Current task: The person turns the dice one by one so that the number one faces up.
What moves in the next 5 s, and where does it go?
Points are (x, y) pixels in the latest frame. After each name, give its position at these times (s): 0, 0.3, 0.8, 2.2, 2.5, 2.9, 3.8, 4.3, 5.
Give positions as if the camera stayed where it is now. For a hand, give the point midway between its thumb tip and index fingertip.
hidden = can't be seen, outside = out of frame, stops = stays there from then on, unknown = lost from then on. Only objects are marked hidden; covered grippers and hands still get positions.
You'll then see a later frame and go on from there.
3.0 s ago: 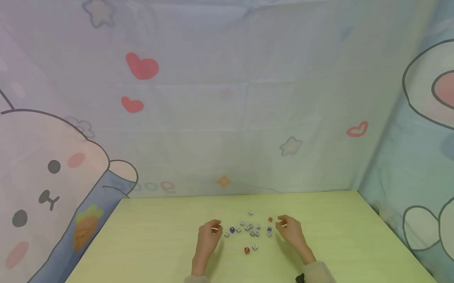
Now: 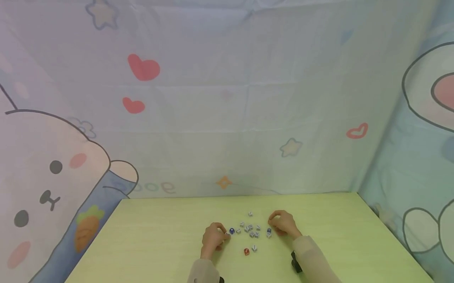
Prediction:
right hand: (265, 216) (265, 217) (265, 217) (266, 219) (266, 218) (270, 219) (265, 221) (265, 224) (270, 225)

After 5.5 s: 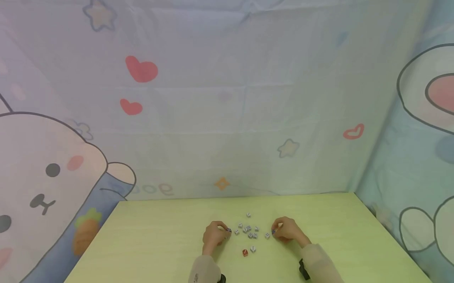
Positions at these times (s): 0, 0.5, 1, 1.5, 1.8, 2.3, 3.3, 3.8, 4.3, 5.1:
small blue die: (273, 232) (273, 232) (273, 232) (273, 232) (273, 232) (273, 232) (273, 229) stops
right hand: (268, 227) (268, 227) (268, 228) (268, 226) (268, 229) (267, 229) (270, 225) (267, 218) (266, 219) (261, 229)

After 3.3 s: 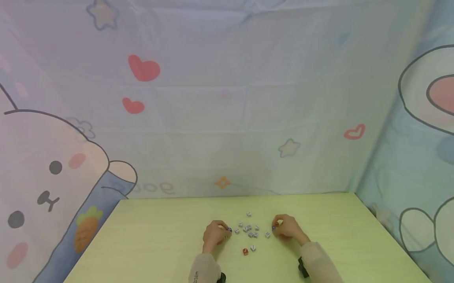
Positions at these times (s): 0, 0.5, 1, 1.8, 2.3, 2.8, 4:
right hand: (270, 224) (267, 218) (267, 218) (261, 228) (262, 230) (262, 231) (261, 227)

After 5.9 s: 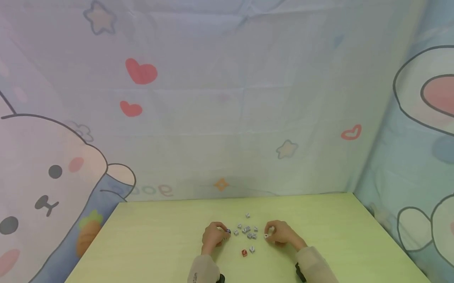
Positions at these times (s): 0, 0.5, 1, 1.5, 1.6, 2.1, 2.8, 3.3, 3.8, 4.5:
white die: (266, 235) (266, 228) (266, 223) (265, 223) (265, 223) hidden hidden hidden hidden hidden
right hand: (262, 231) (262, 223) (260, 219) (257, 219) (255, 219) (252, 223) (252, 223) (252, 222) (254, 226) (254, 225)

